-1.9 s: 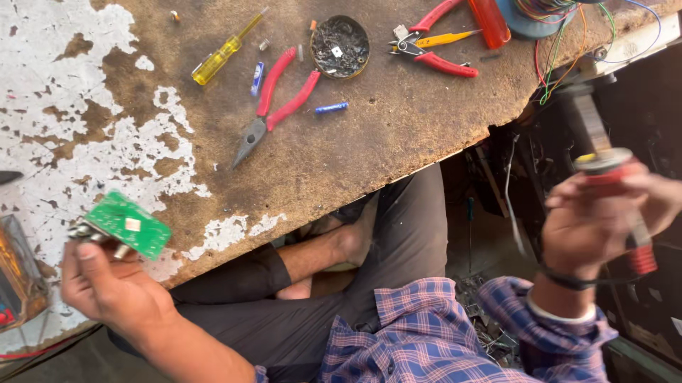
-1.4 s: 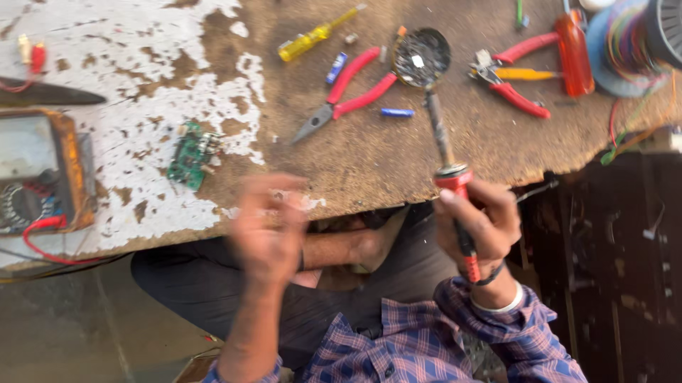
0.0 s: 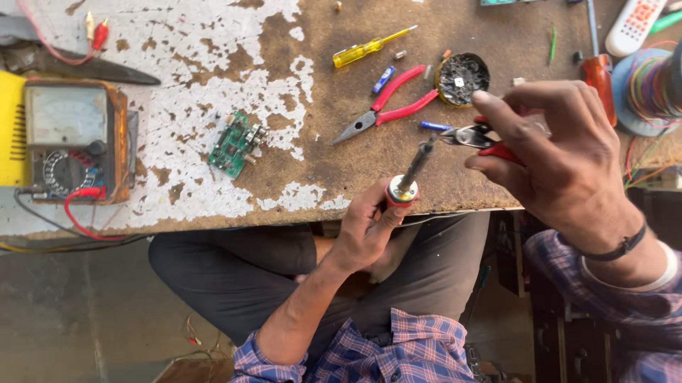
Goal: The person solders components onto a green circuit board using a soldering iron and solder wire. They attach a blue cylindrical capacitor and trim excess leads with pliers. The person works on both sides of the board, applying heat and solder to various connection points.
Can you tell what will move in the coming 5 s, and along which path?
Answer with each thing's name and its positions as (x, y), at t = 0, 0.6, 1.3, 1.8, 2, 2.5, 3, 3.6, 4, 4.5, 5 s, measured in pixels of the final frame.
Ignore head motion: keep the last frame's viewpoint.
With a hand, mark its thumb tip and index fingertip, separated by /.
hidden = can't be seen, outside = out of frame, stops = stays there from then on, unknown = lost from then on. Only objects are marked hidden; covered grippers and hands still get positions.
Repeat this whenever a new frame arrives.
green circuit board: (234, 144) (234, 144) (234, 144) (234, 144) (234, 144) (234, 144) (234, 144) (234, 144) (245, 144) (301, 151) (334, 170)
red and black soldering iron: (402, 191) (404, 193) (404, 194) (406, 195) (407, 196) (403, 190) (470, 204) (512, 151) (550, 104) (523, 97) (444, 202)
small red-handled flush cutters: (488, 138) (489, 134) (494, 140) (494, 147) (499, 155) (506, 142) (511, 137) stops
left hand: (404, 212)/(412, 198) (411, 213)/(410, 200) (412, 214)/(411, 196) (412, 216)/(412, 192) (412, 217)/(412, 193) (410, 210)/(416, 196) (457, 234)/(458, 216) (282, 192)/(254, 161) (266, 157)/(226, 126) (285, 170)/(272, 139) (314, 183)/(309, 163)
right hand: (466, 167)/(482, 101) (477, 174)/(474, 94) (485, 167)/(477, 107) (497, 167)/(483, 138) (501, 161)/(487, 164) (490, 160)/(511, 119) (466, 229)/(457, 220) (499, 224)/(505, 210) (580, 101)/(570, 88) (534, 121)/(516, 116) (476, 215)/(458, 202)

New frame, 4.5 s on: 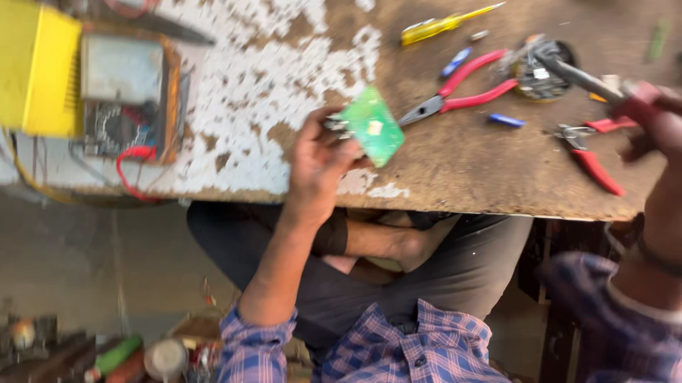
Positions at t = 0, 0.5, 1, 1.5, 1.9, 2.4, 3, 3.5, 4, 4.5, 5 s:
green circuit board: (371, 127) (400, 152) (396, 142) (397, 161) (396, 164) (404, 166) (406, 164) (404, 165) (401, 164) (403, 162) (411, 160)
red and black soldering iron: (637, 103) (512, 204) (477, 202) (477, 201) (473, 198) (489, 192) (488, 181) (485, 177) (482, 174) (511, 196) (493, 193)
left hand: (357, 143)/(346, 109) (381, 162)/(380, 140) (388, 173)/(377, 112) (415, 208)/(387, 115) (415, 204)/(385, 110) (417, 208)/(397, 109) (419, 208)/(395, 107) (420, 212)/(393, 110) (417, 205)/(393, 110) (420, 206)/(390, 109) (423, 206)/(402, 105)
right hand: (646, 132)/(621, 124) (549, 224)/(527, 207) (488, 232)/(494, 206) (485, 226)/(495, 204) (487, 218)/(493, 199) (504, 211)/(508, 186) (507, 200)/(510, 177) (505, 190)/(506, 168) (499, 187)/(501, 165) (528, 219)/(533, 202) (502, 212)/(515, 193)

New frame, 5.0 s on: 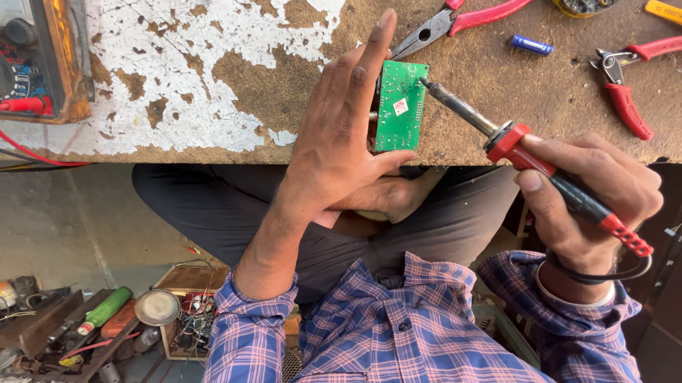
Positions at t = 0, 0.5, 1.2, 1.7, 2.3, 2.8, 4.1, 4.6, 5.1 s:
green circuit board: (401, 106) (400, 107) (397, 109) (394, 115) (379, 103) (379, 103) (379, 103) (379, 103) (365, 98)
red and black soldering iron: (507, 143) (496, 145) (492, 155) outside outside outside hidden hidden hidden
small blue cylindrical capacitor: hidden hidden hidden hidden hidden hidden (397, 107) (362, 65) hidden
left hand: (417, 162)/(387, 21) (420, 161)/(388, 30) (421, 166)/(394, 34) (433, 174)/(409, 33) outside outside (404, 112)/(394, 99) (375, 81)/(365, 60) (376, 79)/(380, 61)
right hand: (520, 169)/(536, 141) (510, 169)/(525, 139) (505, 184)/(521, 149) outside outside outside outside outside outside

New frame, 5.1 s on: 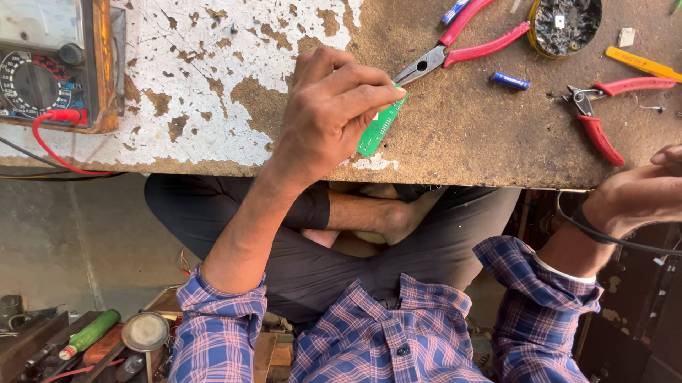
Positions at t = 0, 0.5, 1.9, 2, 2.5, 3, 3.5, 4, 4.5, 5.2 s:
green circuit board: (378, 123) (383, 114) (384, 122) (385, 119) (383, 123) (384, 123) (385, 118) (383, 118) (375, 111) (391, 100)
red and black soldering iron: hidden outside (630, 131) (581, 158) (493, 169) (478, 158) (484, 146) (488, 139) (513, 136) (517, 111)
small blue cylindrical capacitor: hidden hidden (403, 98) (399, 100) hidden hidden hidden hidden hidden (455, 131)
left hand: (394, 108)/(400, 93) (404, 102)/(407, 87) (396, 106)/(403, 90) (397, 107)/(402, 92) (398, 114)/(403, 100) (399, 114)/(404, 102) (399, 116)/(402, 102) (394, 115)/(399, 103) (382, 101)/(383, 90) (437, 139)/(448, 128)
right hand: outside/(670, 166) outside outside/(643, 150) (628, 182)/(588, 172) (518, 189)/(516, 173) (504, 178)/(506, 156) (522, 158)/(504, 147) (530, 144)/(505, 138) (553, 153)/(533, 147) (460, 143)/(502, 145)

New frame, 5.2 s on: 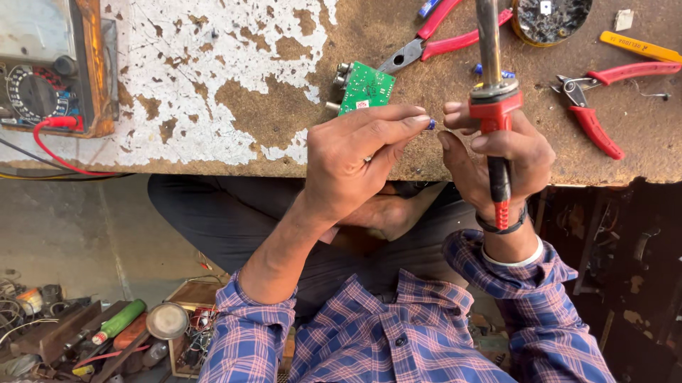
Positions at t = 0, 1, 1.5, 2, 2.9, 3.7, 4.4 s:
green circuit board: (364, 96) (364, 96) (346, 116) (347, 126) (355, 109) stops
red and black soldering iron: (494, 101) (493, 72) (396, 64) (402, 72) (483, 91) (459, 134) (448, 147)
small blue cylindrical capacitor: (429, 124) (397, 108) (295, 128) (327, 110) hidden (316, 108) (317, 113)
left hand: (414, 133)/(421, 121) (390, 116)/(391, 106) (296, 134)/(284, 119) (329, 117)/(321, 103) (363, 126)/(355, 114) (316, 115)/(309, 100) (318, 120)/(313, 107)
right hand: (441, 136)/(480, 137) (439, 118)/(486, 102) (359, 149)/(385, 94) (364, 143)/(387, 101) (494, 163)/(495, 106) (526, 212)/(471, 146) (463, 188)/(466, 158)

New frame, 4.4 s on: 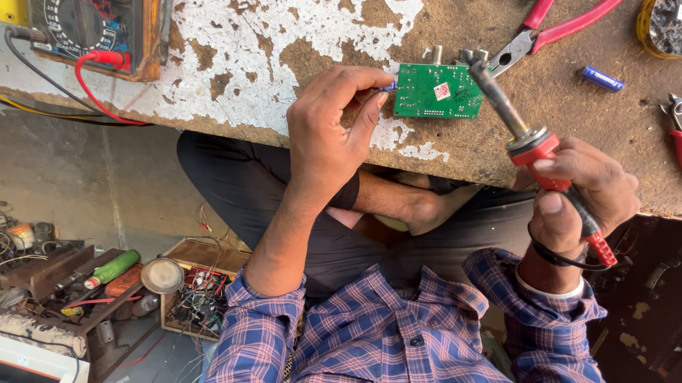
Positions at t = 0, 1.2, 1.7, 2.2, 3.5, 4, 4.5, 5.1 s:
red and black soldering iron: (534, 148) (490, 158) (488, 155) (502, 133) (489, 145) (624, 116) outside outside
small blue cylindrical capacitor: (388, 87) (398, 91) (400, 90) (404, 88) (396, 95) (397, 87) stops
right hand: (550, 197)/(548, 163) (512, 187)/(519, 160) (511, 183)/(510, 153) (538, 163)/(535, 135) (520, 176)/(513, 137) unknown

